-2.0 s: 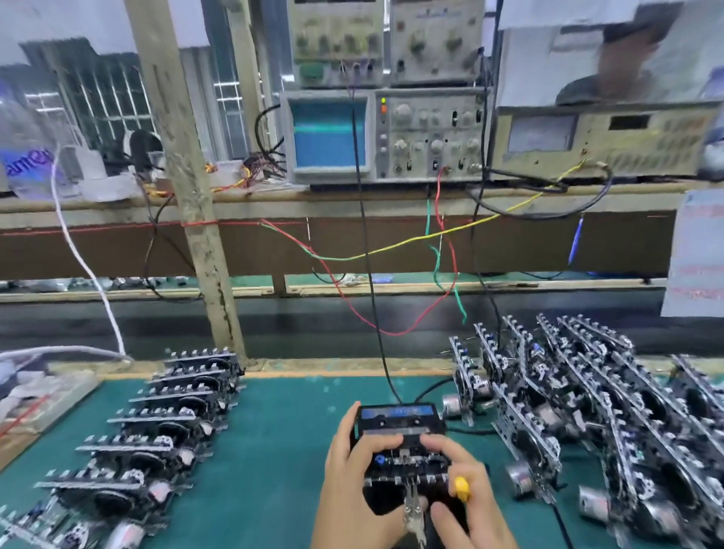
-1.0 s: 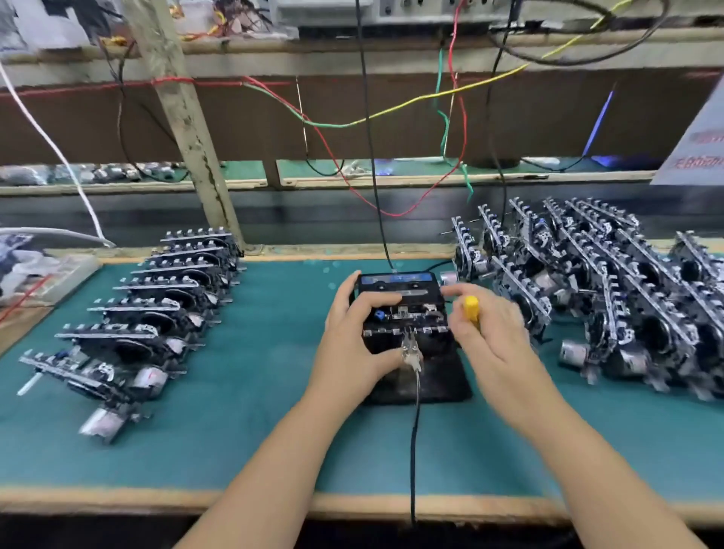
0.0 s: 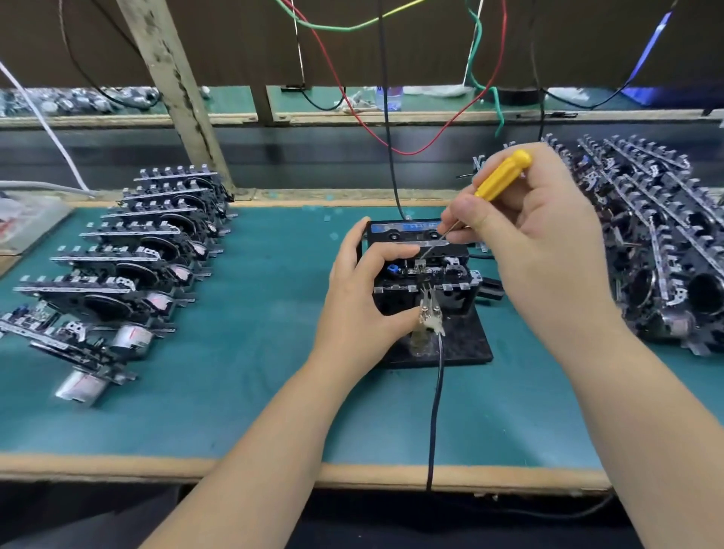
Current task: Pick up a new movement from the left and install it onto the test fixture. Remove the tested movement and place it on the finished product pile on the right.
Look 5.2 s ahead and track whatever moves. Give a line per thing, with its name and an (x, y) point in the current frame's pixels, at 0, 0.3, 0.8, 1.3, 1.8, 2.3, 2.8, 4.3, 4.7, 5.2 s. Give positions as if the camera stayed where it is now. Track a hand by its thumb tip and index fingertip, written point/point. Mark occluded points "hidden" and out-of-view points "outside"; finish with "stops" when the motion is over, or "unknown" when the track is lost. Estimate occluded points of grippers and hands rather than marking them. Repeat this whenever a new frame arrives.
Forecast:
yellow-handled screwdriver: (489, 190) (529, 178) (515, 241) (513, 237) (504, 183) (478, 173) (484, 220) (501, 239) (509, 274) (511, 281)
black test cassette tape: (412, 238) (414, 237) (417, 238) (432, 227) (422, 216) (407, 192) (421, 240) (412, 244) (418, 233) (420, 237)
cassette deck movement: (423, 278) (423, 276) (417, 276) (419, 276) (425, 276) (425, 276) (425, 276) (435, 277) (441, 255) (449, 270)
metal test probe clip with black cable: (431, 314) (431, 317) (433, 373) (433, 373) (433, 373) (433, 373) (433, 373) (427, 323) (429, 310) (431, 312)
left hand: (428, 312)/(420, 255) (427, 319)/(414, 240) (393, 284)/(407, 243) (442, 238)/(446, 201) (388, 184)/(369, 124) (368, 183)/(346, 160) (400, 226)/(408, 213) (438, 324)/(428, 274) (449, 310)/(434, 251) (449, 319)/(426, 252)
right hand: (458, 198)/(481, 184) (504, 175)/(508, 187) (456, 257)/(478, 231) (459, 250)/(477, 228) (439, 211)/(482, 187) (403, 237)/(445, 180) (439, 236)/(454, 226) (451, 237)/(463, 222) (450, 280)/(450, 253) (461, 284)/(473, 273)

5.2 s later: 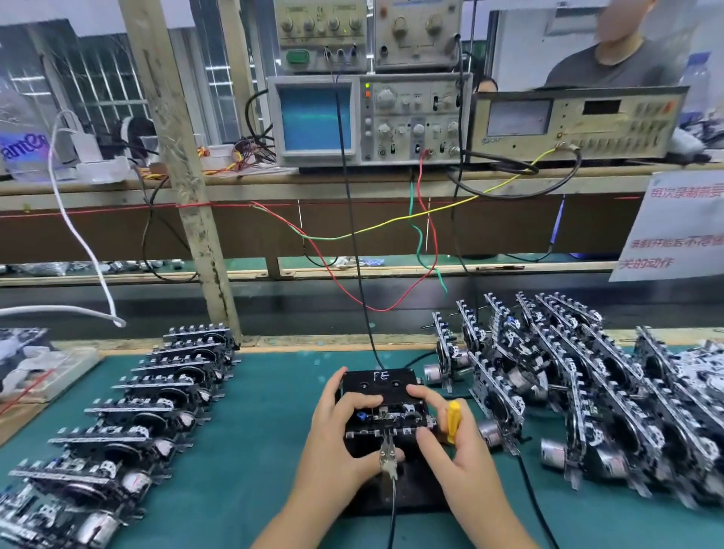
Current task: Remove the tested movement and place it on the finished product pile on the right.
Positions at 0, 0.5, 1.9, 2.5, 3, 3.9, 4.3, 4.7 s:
yellow-handled screwdriver: (452, 426) (453, 426) (451, 379) (398, 355) (387, 348) (377, 348) (374, 341) (385, 346)
cassette deck movement: (388, 422) (386, 424) (378, 426) (373, 428) (375, 428) (377, 418) (378, 413) (380, 413)
left hand: (406, 462)/(386, 400) (405, 460)/(385, 404) (396, 454)/(383, 403) (394, 453)/(383, 404) (395, 453)/(381, 403) (400, 467)/(384, 411) (400, 453)/(384, 398) (400, 456)/(383, 398)
right hand: (418, 428)/(419, 419) (421, 428)/(415, 410) (438, 386)/(431, 387) (386, 360)/(387, 359) (375, 358)/(374, 343) (360, 353)/(361, 331) (360, 347)/(353, 319) (366, 345)/(368, 332)

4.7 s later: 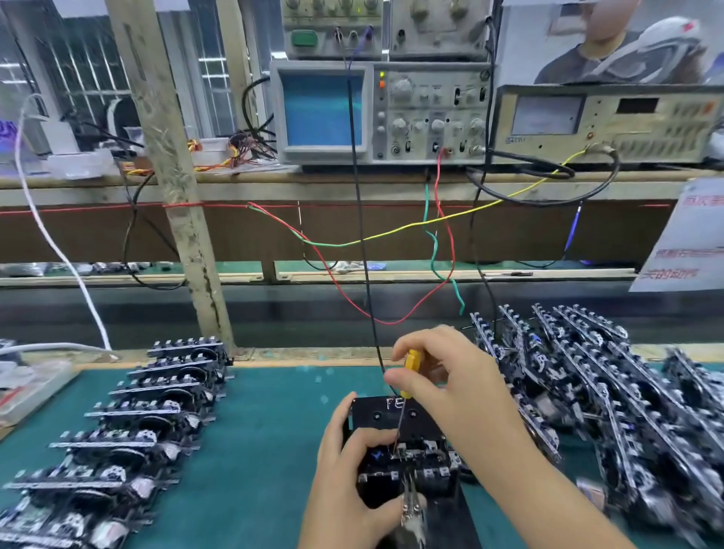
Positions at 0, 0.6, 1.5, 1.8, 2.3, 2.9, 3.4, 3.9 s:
yellow-handled screwdriver: (408, 377) (399, 374) (415, 377) (407, 376) (405, 381) (469, 385) (473, 448) (466, 444)
left hand: (423, 504)/(402, 434) (422, 500)/(402, 436) (427, 507)/(402, 434) (427, 508)/(401, 434) (430, 512)/(402, 435) (427, 515)/(401, 436) (426, 516)/(405, 442) (429, 520)/(410, 446)
right hand: (384, 374)/(388, 361) (378, 376)/(373, 350) (408, 373)/(385, 352) (387, 380)/(379, 353) (395, 376)/(384, 366) (451, 378)/(437, 400) (443, 463)/(433, 428) (441, 481)/(433, 427)

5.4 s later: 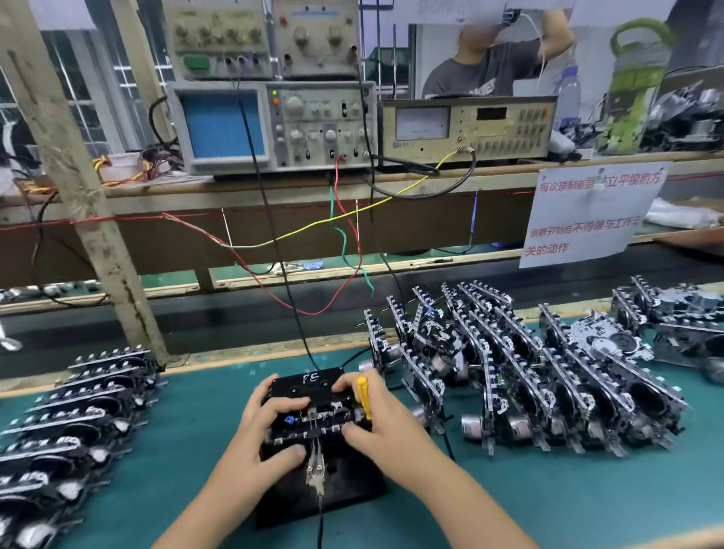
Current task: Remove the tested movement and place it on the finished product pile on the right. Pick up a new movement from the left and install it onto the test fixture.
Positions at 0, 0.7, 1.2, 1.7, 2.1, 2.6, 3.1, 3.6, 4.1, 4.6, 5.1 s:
yellow-handled screwdriver: (364, 398) (368, 406) (356, 408) (327, 408) (405, 327) (651, 291) outside (523, 316) (212, 438) (48, 507) outside
black test cassette tape: (310, 391) (318, 387) (257, 370) (221, 477) (219, 479) stops
cassette deck movement: (317, 423) (315, 427) (310, 414) (308, 411) (378, 373) (576, 323) (679, 365) (670, 374) hidden hidden hidden
cassette deck movement: (17, 526) (17, 526) (17, 526) (17, 526) (17, 526) (17, 526) (17, 526) (17, 526) (17, 526) outside outside
left hand: (307, 457)/(311, 402) (317, 407)/(305, 404) (265, 378)/(247, 374) (273, 448)/(262, 425) (368, 373)/(349, 326) (583, 308)/(562, 274) (621, 292)/(645, 332) (500, 301)/(515, 305) (188, 447)/(194, 412) outside outside
right hand: (346, 424)/(338, 388) (337, 442)/(338, 383) (335, 443)/(333, 377) (335, 426)/(330, 407) (359, 355)/(396, 341) (576, 326)/(623, 310) (681, 354)/(706, 351) (497, 314)/(506, 321) (181, 466)/(187, 454) outside/(8, 534) outside

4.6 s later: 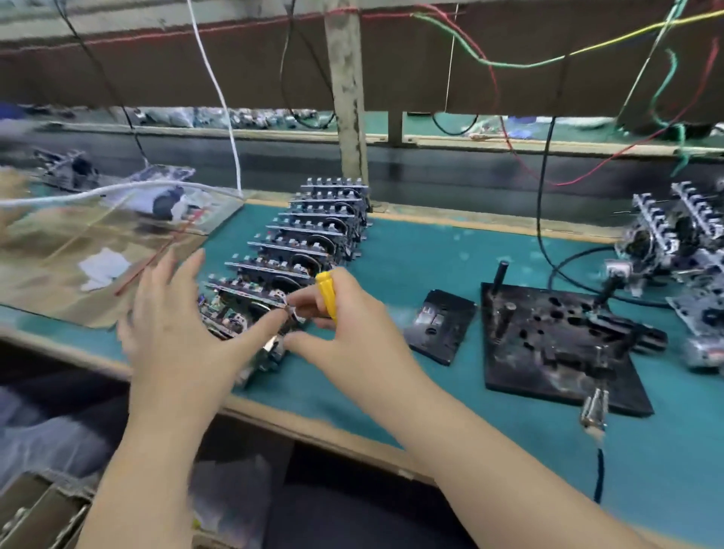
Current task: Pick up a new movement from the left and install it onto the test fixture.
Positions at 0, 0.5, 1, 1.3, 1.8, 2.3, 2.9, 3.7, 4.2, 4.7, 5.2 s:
yellow-handled screwdriver: (328, 295) (277, 319) (693, 241) (670, 258) (609, 256) (600, 259) (600, 260) (649, 259) (652, 259) (685, 263) (691, 288)
black test cassette tape: (439, 326) (439, 326) (439, 326) (439, 326) (439, 326) (439, 326) (439, 326) (433, 305) (528, 236) (590, 272) (581, 272)
cassette deck movement: (235, 326) (215, 315) (615, 255) (622, 268) (573, 292) (569, 295) (565, 295) (566, 298) (570, 299) (590, 308) (587, 310)
left hand: (280, 315)/(208, 254) (270, 324)/(197, 254) (607, 263)/(600, 202) (606, 303)/(580, 198) (526, 325)/(508, 209) (517, 323)/(511, 224) (511, 328)/(510, 238) (434, 325)/(426, 289) (524, 267)/(528, 234) (584, 325)/(577, 275) (544, 322)/(566, 283)
right hand: (286, 334)/(304, 305) (279, 350)/(263, 308) (598, 296)/(607, 229) (599, 324)/(629, 267) (596, 335)/(618, 274) (597, 338)/(619, 278) (587, 336)/(614, 277) (622, 341)/(621, 270) (619, 339)/(620, 261) (652, 293)/(636, 266) (635, 299)/(672, 294)

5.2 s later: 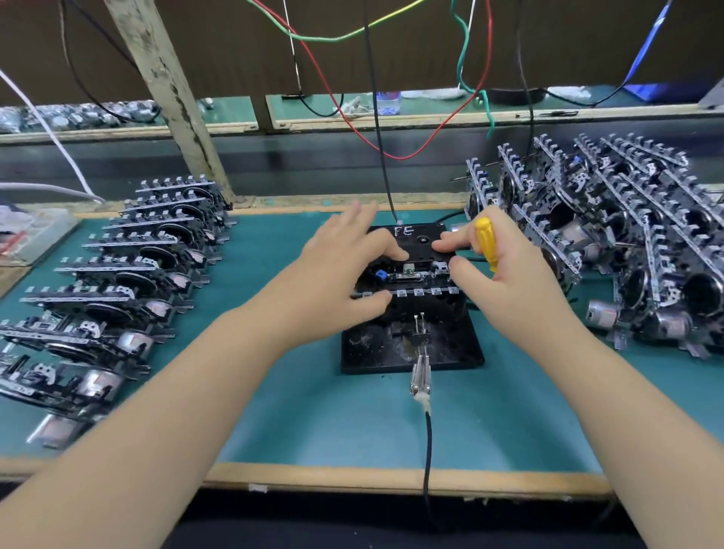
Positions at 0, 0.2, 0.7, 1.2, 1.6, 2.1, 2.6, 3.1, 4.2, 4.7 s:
yellow-handled screwdriver: (488, 245) (492, 251) (495, 259) (497, 269) (511, 298) (508, 241) (451, 196) (440, 194) (421, 191) (418, 183)
black test cassette tape: (407, 243) (400, 243) (401, 244) (401, 242) (403, 225) (404, 235) (397, 242) (398, 244) (402, 243) (402, 233)
metal test probe clip with black cable: (421, 377) (421, 377) (421, 374) (417, 323) (416, 302) (418, 323) (421, 318) (421, 320) (420, 329) (418, 322)
left hand: (385, 297)/(401, 255) (412, 356)/(406, 259) (417, 354)/(408, 259) (427, 328)/(416, 274) (423, 294)/(406, 235) (424, 318)/(408, 256) (423, 316)/(412, 258) (420, 315)/(409, 262) (422, 324)/(412, 269) (430, 320)/(409, 256)
right hand: (455, 261)/(469, 253) (459, 275)/(457, 256) (464, 296)/(445, 252) (464, 294)/(445, 251) (476, 312)/(482, 294) (480, 249)/(477, 247) (427, 212)/(444, 204) (418, 207)/(436, 202) (414, 179)/(401, 142) (407, 179)/(381, 152)

